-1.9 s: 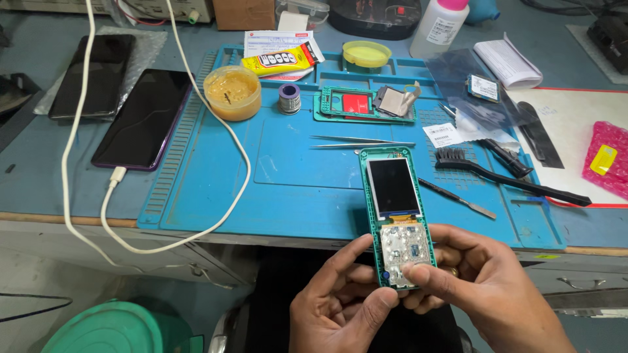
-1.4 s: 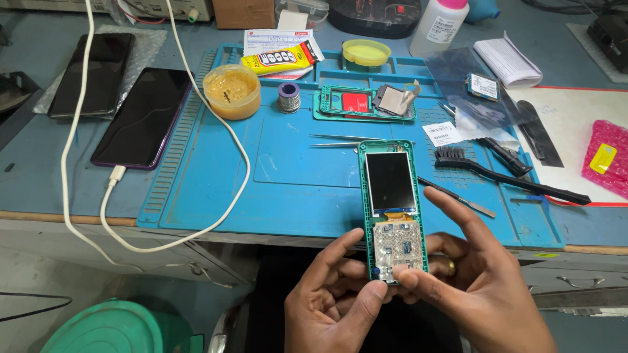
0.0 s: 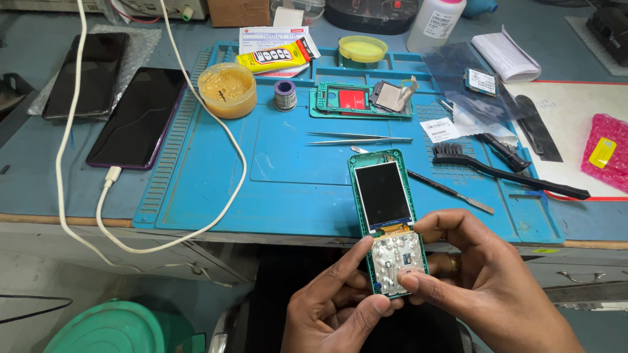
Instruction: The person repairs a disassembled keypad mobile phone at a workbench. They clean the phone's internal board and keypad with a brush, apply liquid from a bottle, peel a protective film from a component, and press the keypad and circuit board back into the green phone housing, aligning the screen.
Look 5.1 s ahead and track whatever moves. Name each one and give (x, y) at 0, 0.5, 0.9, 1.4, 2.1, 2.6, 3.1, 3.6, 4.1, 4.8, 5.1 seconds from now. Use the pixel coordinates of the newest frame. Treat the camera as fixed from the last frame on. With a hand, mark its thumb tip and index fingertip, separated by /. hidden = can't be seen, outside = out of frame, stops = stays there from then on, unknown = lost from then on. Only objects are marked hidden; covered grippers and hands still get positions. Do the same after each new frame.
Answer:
green keypad phone body with screen: (389, 224) (393, 224) (393, 219) (386, 214) (397, 213) (383, 216) (386, 216) (382, 217) (386, 216) (378, 217) (379, 218)
left hand: (384, 297)/(368, 237) (386, 296)/(372, 239) (380, 288)/(370, 233) (376, 281)/(352, 221) (370, 285)/(369, 244) (364, 277)/(364, 246) (354, 288)/(365, 249) (362, 281)/(366, 249) (357, 290)/(369, 249) (375, 278)/(375, 265) (374, 283)/(373, 262)
right hand: (410, 279)/(416, 232) (414, 282)/(421, 241) (422, 272)/(423, 235) (425, 256)/(412, 235) (421, 264)/(410, 242) (413, 270)/(407, 243) (413, 266)/(407, 242) (411, 270)/(406, 243) (415, 267)/(409, 241) (406, 279)/(400, 240) (405, 282)/(399, 244)

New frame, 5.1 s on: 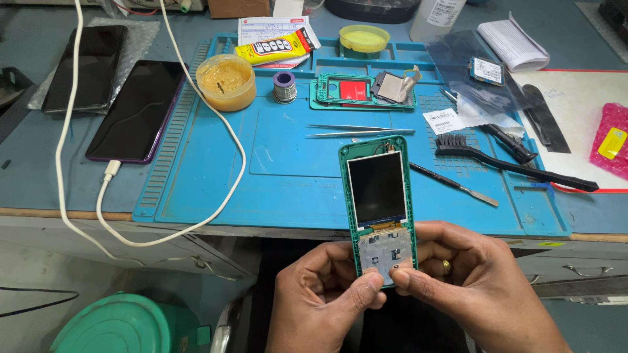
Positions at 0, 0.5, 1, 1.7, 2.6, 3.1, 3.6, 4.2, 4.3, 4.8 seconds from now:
green keypad phone body with screen: (380, 211) (400, 198) (390, 180) (402, 153) (395, 147) (394, 145) (389, 143) (385, 142) (384, 140) (368, 141)
left hand: (374, 276)/(373, 255) (387, 263)/(391, 247) (378, 250)/(385, 226) (377, 193)/(378, 182) (374, 177)/(378, 167) (373, 174)/(373, 166) (378, 197)/(380, 166) (374, 193)/(372, 160) (374, 194)/(371, 156) (392, 172)/(358, 110)
right hand: (406, 276)/(401, 238) (402, 256)/(403, 226) (375, 230)/(374, 210) (400, 196)/(382, 181) (412, 181)/(384, 174) (411, 179)/(383, 170) (405, 193)/(386, 158) (395, 202)/(382, 160) (395, 202)/(383, 159) (380, 207)/(389, 148)

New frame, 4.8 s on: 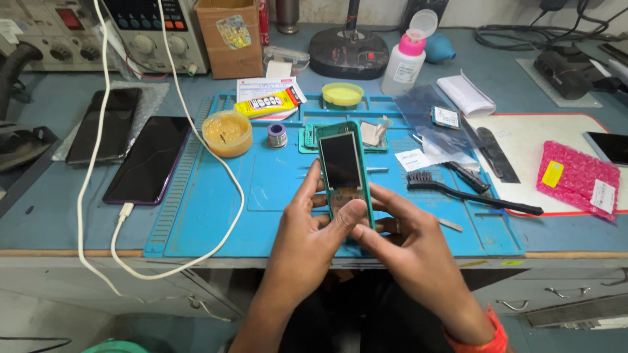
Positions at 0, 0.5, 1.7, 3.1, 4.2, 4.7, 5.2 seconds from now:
green keypad phone body with screen: (344, 180) (325, 186) (326, 187) (280, 174) (283, 173) (280, 173) (286, 175)
red phone battery: (335, 137) (335, 137) (335, 137) (335, 137) (339, 134) (344, 119) (290, 172)
green front housing with film-covered display piece: (360, 138) (360, 138) (360, 138) (340, 155) (372, 163) stops
left hand: (362, 204)/(335, 157) (305, 172)/(348, 160) (308, 161)/(331, 134) (277, 160)/(258, 124) (263, 155)/(268, 122) (255, 154)/(268, 122) (259, 158)/(271, 130)
right hand: (357, 233)/(362, 185) (334, 255)/(336, 197) (372, 198)/(372, 181) (381, 181)/(366, 138) (354, 148)/(353, 127) (353, 125)/(345, 112) (297, 168)/(294, 151)

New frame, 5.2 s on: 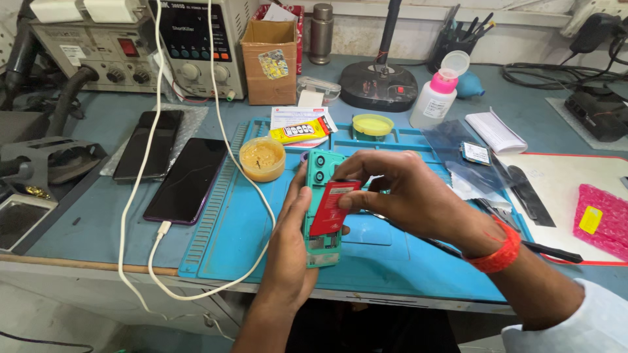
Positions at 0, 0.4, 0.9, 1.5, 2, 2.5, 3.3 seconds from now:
green keypad phone body with screen: (325, 208) (320, 209) (321, 210) (321, 212) (342, 204) (389, 212) (395, 224)
red phone battery: (334, 208) (324, 215) (325, 219) (323, 219) hidden hidden hidden
left hand: (302, 191)/(312, 163) (296, 189)/(314, 162) (298, 191)/(313, 165) (301, 191)/(313, 165) (363, 208)/(327, 162) (382, 237)/(374, 194) (388, 251)/(380, 203)
right hand: (340, 205)/(336, 187) (330, 215)/(326, 186) (329, 226)/(327, 188) (329, 239)/(323, 201) (349, 248)/(345, 209) (407, 241)/(389, 212) (408, 248)/(393, 224)

